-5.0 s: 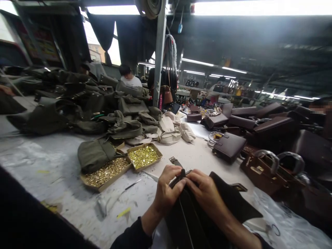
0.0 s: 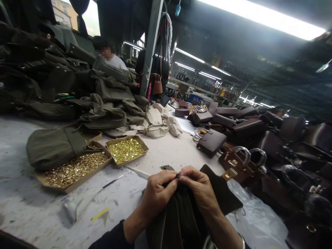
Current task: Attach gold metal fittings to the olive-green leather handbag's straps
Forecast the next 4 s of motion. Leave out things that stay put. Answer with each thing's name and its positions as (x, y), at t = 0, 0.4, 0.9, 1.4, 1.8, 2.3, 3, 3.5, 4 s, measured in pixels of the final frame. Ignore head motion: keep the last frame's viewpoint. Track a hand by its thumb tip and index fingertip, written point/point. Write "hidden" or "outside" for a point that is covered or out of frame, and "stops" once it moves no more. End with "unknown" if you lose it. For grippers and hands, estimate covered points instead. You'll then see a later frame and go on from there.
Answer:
olive-green leather handbag: (182, 216) (182, 215) (184, 215) (184, 219) (184, 218) (186, 221) (190, 244) (193, 235) (200, 240)
left hand: (178, 181)/(184, 179) (179, 180)/(184, 180) (176, 182)/(183, 178) (177, 184)/(184, 181) (177, 183)/(183, 181) (171, 182)/(175, 175) (171, 194)/(180, 184) (173, 184)/(176, 180) (178, 188)/(183, 185)
right hand: (181, 178)/(183, 179) (181, 178)/(183, 178) (179, 179)/(182, 180) (180, 180)/(183, 180) (182, 180)/(183, 180) (189, 186)/(188, 186) (192, 186)/(192, 187) (198, 179)/(197, 181) (202, 179)/(200, 179)

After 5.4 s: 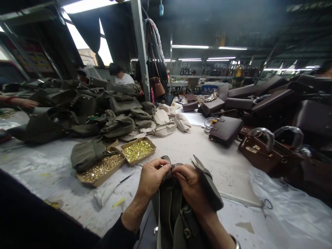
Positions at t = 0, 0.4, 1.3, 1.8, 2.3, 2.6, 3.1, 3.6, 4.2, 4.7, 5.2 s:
olive-green leather handbag: (177, 213) (177, 214) (173, 208) (173, 207) (172, 207) (172, 206) (178, 206) (180, 212) (185, 213) stops
left hand: (171, 166)/(171, 167) (171, 167)/(172, 168) (171, 166)/(173, 167) (170, 165)/(172, 166) (170, 166)/(172, 167) (171, 166)/(173, 167) (171, 166)/(171, 167) (175, 167)/(171, 165) (173, 173)/(172, 165) (175, 173)/(172, 166) (177, 173)/(172, 163)
right hand: (175, 172)/(171, 176) (176, 173)/(173, 176) (175, 173)/(173, 175) (175, 171)/(174, 174) (173, 171)/(174, 177) (174, 172)/(175, 175) (175, 171)/(177, 172) (176, 170)/(177, 161) (178, 169)/(176, 162) (177, 166)/(178, 170) (177, 170)/(178, 168)

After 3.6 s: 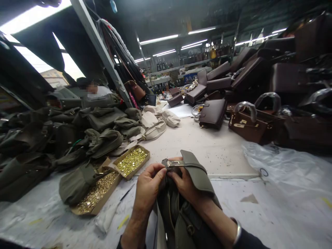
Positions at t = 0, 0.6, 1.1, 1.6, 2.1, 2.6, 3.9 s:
olive-green leather handbag: (183, 213) (188, 213) (188, 212) (189, 213) (188, 216) (189, 213) (186, 205)
left hand: (167, 169)/(165, 168) (167, 176)/(166, 167) (169, 175)/(166, 168) (171, 174)/(165, 166) (169, 169)/(167, 165) (173, 165)/(168, 163) (172, 176)/(173, 170)
right hand: (170, 172)/(169, 161) (172, 170)/(167, 164) (170, 167)/(172, 171) (171, 171)/(172, 169) (172, 169)/(172, 166) (173, 169)/(173, 164) (176, 167)/(175, 165)

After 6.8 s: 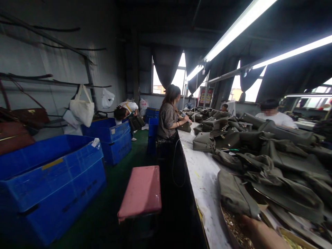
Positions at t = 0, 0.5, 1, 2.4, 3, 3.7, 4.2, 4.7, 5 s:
right hand: (247, 226)/(239, 226) (249, 226)/(244, 233) outside unknown

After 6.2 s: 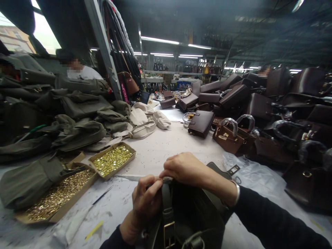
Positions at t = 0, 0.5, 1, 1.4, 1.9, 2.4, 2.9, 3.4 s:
olive-green leather handbag: (187, 216) (171, 204) (163, 189) (179, 208) (179, 220) (171, 223) (177, 212) (176, 210)
left hand: (160, 184)/(161, 183) (138, 173)/(142, 166) (149, 215)/(151, 197) (173, 197)/(178, 194) unknown
right hand: (161, 174)/(172, 176) (182, 226)/(189, 228) (195, 173)/(183, 167) (191, 175)/(189, 169) (191, 176)/(186, 170) (193, 174)/(187, 170) (194, 172)/(190, 169) (188, 177)/(188, 172)

